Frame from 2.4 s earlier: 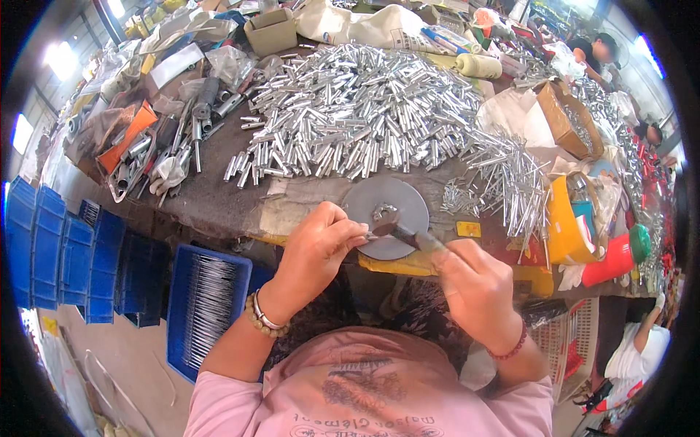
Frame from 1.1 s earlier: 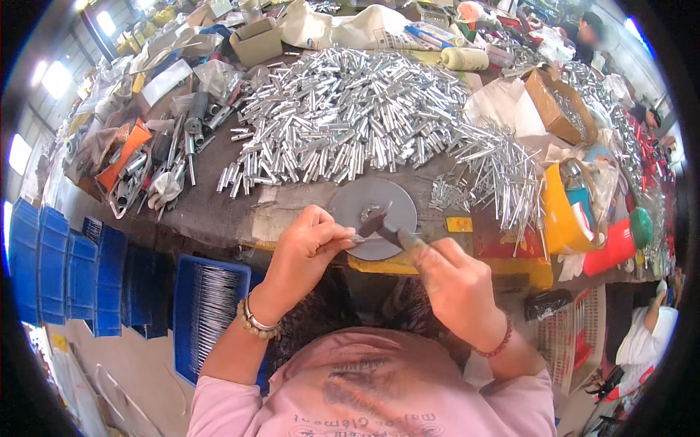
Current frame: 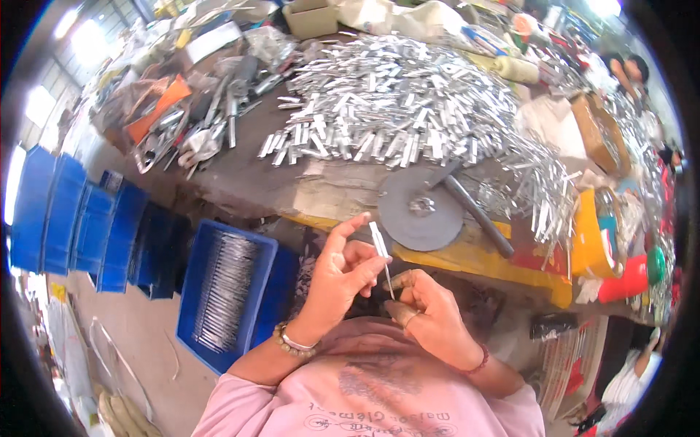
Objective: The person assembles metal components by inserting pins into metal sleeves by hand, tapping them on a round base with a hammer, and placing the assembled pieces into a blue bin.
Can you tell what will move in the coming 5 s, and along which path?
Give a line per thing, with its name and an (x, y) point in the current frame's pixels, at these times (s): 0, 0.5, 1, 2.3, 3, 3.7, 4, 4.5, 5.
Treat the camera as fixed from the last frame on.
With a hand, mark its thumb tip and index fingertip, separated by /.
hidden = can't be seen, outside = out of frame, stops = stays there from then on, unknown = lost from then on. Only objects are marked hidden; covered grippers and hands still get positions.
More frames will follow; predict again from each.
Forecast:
silver sleeve-and-pin assembly: (382, 251) (245, 259) hidden hidden hidden hidden hidden hidden hidden
silver metal sleeve: hidden hidden hidden (283, 154) (395, 223) (402, 225) stops
long thin metal pin: hidden hidden hidden hidden (531, 231) (422, 230) (422, 230) (419, 231) (429, 231)
left hand: (379, 257)/(364, 217) (246, 258)/(232, 249) (229, 240)/(218, 240) (289, 164)/(289, 145) (396, 229)/(397, 214) (391, 231)/(396, 218) stops
right hand: (390, 307)/(391, 289) (457, 243)/(462, 217) (458, 246)/(460, 227) (535, 223)/(533, 216) (517, 226)/(527, 220) (439, 240)/(438, 237) (438, 238)/(436, 234) (449, 233)/(446, 229) (486, 222)/(488, 205)

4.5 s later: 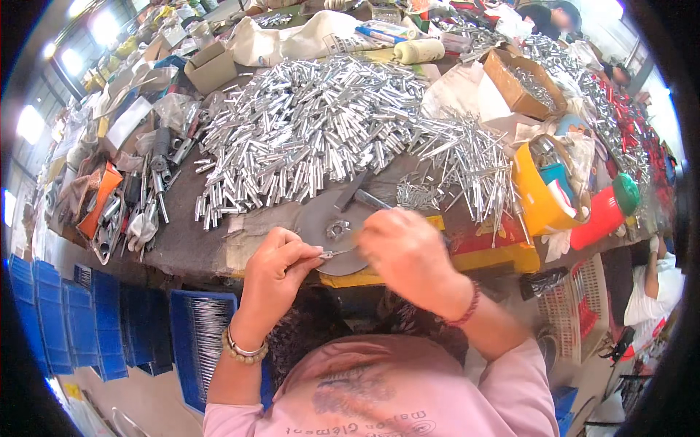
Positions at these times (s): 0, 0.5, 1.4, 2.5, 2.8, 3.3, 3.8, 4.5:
dark-handled hammer: (378, 204) (378, 204) (378, 204) (378, 204) (378, 204) (392, 200) (371, 255) (390, 219)
long thin metal pin: (343, 252) (353, 249) (343, 251) hidden hidden (361, 245) (377, 242) (353, 262)
right hand: (371, 246)/(366, 243) (413, 218)/(409, 202) (355, 248)/(347, 239) (349, 247)/(339, 241) (347, 256)/(335, 246) (408, 231)/(404, 183) (401, 282)/(377, 257) (380, 275)/(381, 268)

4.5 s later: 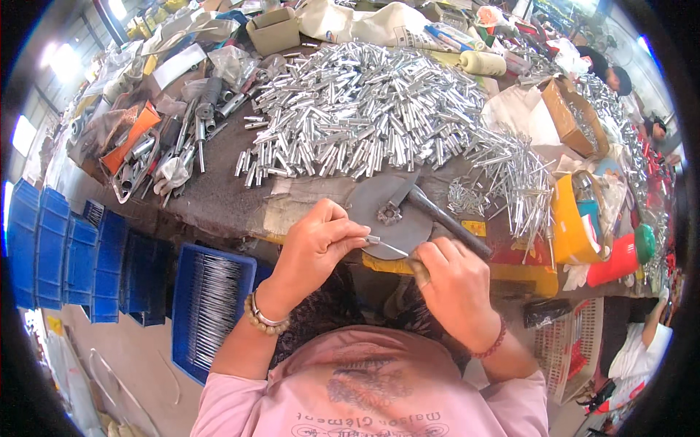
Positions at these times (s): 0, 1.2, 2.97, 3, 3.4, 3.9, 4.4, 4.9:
silver metal sleeve: (371, 239) (245, 260) hidden hidden hidden hidden hidden hidden
long thin metal pin: (394, 249) (271, 284) hidden hidden hidden hidden hidden hidden
silver metal sleeve: hidden hidden (230, 177) (231, 176) (323, 210) (369, 234) stops
long thin metal pin: hidden hidden hidden hidden hidden (426, 236) (401, 236) (390, 237)
left hand: (359, 246)/(363, 230) (252, 270)/(236, 256) (236, 186)/(233, 171) (236, 187)/(233, 173) (317, 220)/(321, 203) (361, 241)/(365, 227) stops
right hand: (417, 267)/(420, 260) (442, 247)/(445, 228) (478, 259)/(483, 240) (488, 254)/(493, 238) (503, 218)/(500, 210) (427, 243)/(430, 236) (421, 243)/(423, 244) (410, 246)/(407, 240)

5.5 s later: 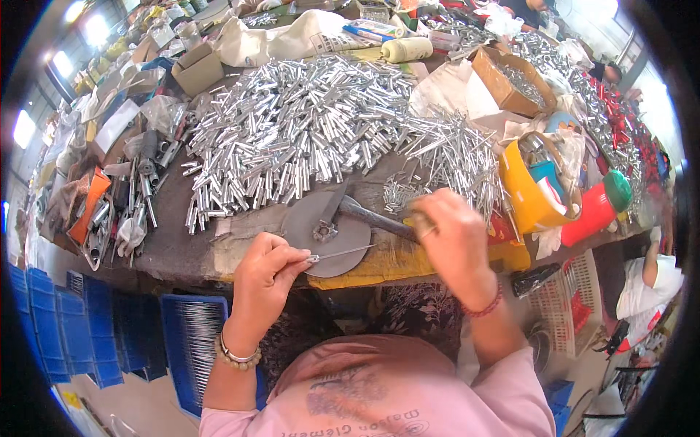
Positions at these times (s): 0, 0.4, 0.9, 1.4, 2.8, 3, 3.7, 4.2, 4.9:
dark-handled hammer: (377, 221) (377, 221) (377, 221) (377, 221) (377, 221) (377, 221) (355, 244) (353, 246) (362, 223)
right hand: (415, 217)/(414, 210) (433, 208)/(429, 199) (423, 217)/(424, 213) (416, 206)/(416, 201) (324, 265)/(302, 247) (369, 227)/(356, 202) (374, 264)/(361, 252) (376, 269)/(357, 251) (368, 236)/(352, 220)

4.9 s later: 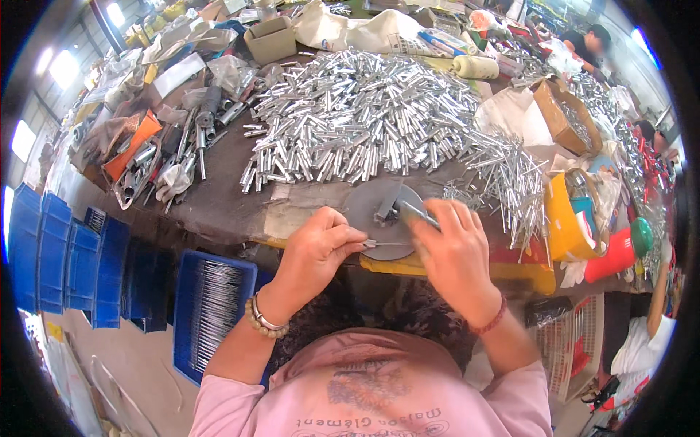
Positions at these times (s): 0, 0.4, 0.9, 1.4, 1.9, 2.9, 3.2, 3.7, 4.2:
dark-handled hammer: (421, 215) (424, 214) (424, 214) (424, 214) (424, 214) (445, 218) (430, 205) (407, 199) (416, 193)
silver metal sleeve: (367, 244) (369, 242) (350, 251) (316, 253) (358, 226) (367, 197) (366, 202) stops
long thin metal pin: (394, 244) (384, 272) (362, 287) (338, 288) (381, 232) (393, 192) (384, 197) (403, 190) (387, 202)
left hand: (357, 247)/(361, 236) (353, 248)/(357, 226) (350, 269)/(333, 234) (321, 273)/(312, 235) (358, 230)/(355, 219) (368, 203)/(363, 194) (361, 209)/(356, 201) stops
right hand: (422, 230)/(412, 211) (393, 292)/(400, 277) (365, 312)/(365, 292) (341, 320)/(337, 296) (414, 243)/(403, 234) (448, 246)/(450, 225) (445, 244)/(433, 203) (433, 235)/(404, 201) (435, 228)/(415, 190)

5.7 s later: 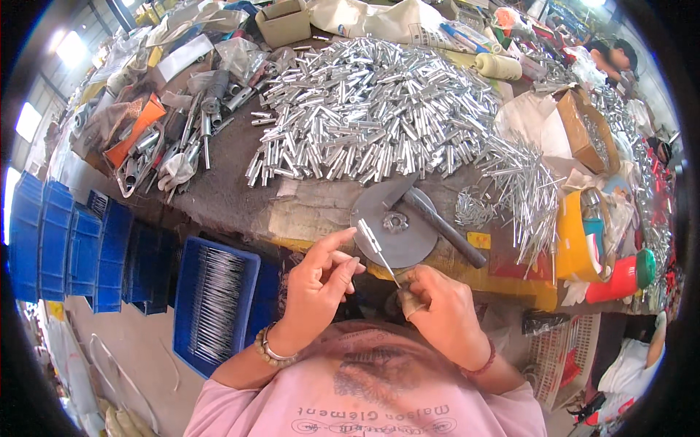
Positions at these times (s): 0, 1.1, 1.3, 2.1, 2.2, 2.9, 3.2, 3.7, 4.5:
silver metal sleeve: (369, 235) (227, 265) (214, 275) hidden hidden hidden hidden hidden hidden
long thin metal pin: (388, 270) (250, 286) hidden hidden hidden hidden hidden hidden hidden
silver metal sleeve: hidden hidden hidden hidden hidden (278, 195) (370, 237) (369, 239) (381, 244)
long thin metal pin: hidden hidden hidden hidden hidden (509, 224) (474, 231) (395, 246) (394, 247)
left hand: (352, 264)/(349, 230) (234, 276)/(220, 265) (220, 278)/(209, 273) (217, 198)/(210, 190) (252, 185)/(243, 169) (283, 204)/(282, 175) (373, 242)/(372, 228) (363, 246)/(368, 231) (371, 250)/(372, 238)
right hand: (408, 295)/(416, 282) (423, 264)/(423, 240) (424, 260)/(422, 240) (418, 272)/(416, 257) (414, 274)/(411, 262) (513, 232)/(517, 225) (475, 241)/(475, 236) (416, 256)/(413, 254) (410, 256)/(405, 253)

